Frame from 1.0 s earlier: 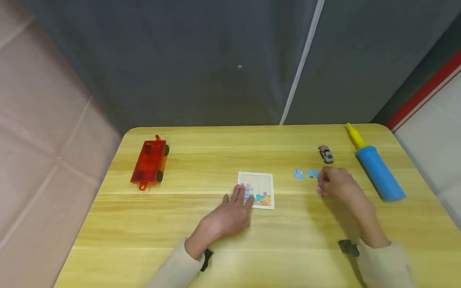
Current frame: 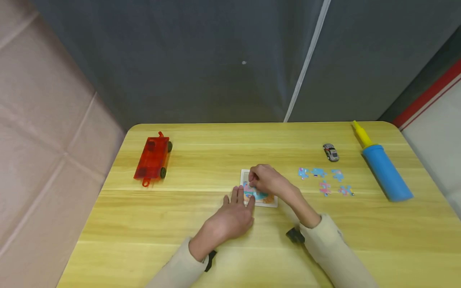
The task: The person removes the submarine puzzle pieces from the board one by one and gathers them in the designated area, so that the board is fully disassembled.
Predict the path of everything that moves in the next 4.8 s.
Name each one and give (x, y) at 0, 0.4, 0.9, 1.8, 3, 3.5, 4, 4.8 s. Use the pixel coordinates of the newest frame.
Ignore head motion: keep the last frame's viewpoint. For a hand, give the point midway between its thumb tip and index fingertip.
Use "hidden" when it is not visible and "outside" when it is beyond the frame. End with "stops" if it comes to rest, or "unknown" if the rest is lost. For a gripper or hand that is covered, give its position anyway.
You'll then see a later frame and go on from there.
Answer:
pink and blue puzzle piece: (248, 186) (248, 186) (248, 185) (310, 188) (307, 188) hidden hidden (308, 189)
right hand: (251, 184) (250, 184) (252, 182) (315, 186) (315, 185) (295, 184) (271, 194) (269, 195)

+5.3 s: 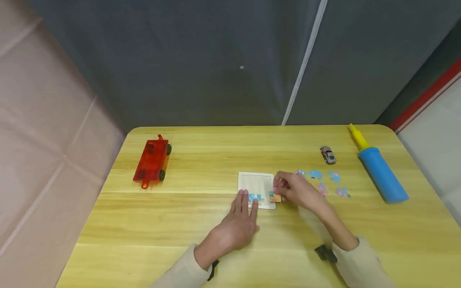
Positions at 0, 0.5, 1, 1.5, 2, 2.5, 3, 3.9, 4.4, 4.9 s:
mostly orange corner puzzle piece: (275, 198) (340, 205) (357, 212) stops
turquoise edge puzzle piece: (257, 198) (257, 198) (257, 198) (257, 198) (257, 198) (257, 198) (254, 199) (298, 198) (329, 205) (329, 205)
right hand: (276, 191) (339, 199) (358, 207) unknown

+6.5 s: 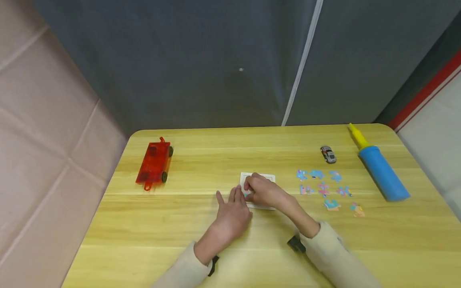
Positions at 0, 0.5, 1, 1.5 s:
blue and orange corner puzzle piece: (247, 198) (247, 197) (249, 198) (296, 198)
left hand: (247, 205) (247, 206) (247, 207) (247, 215)
right hand: (247, 196) (247, 199) (250, 194) (296, 193)

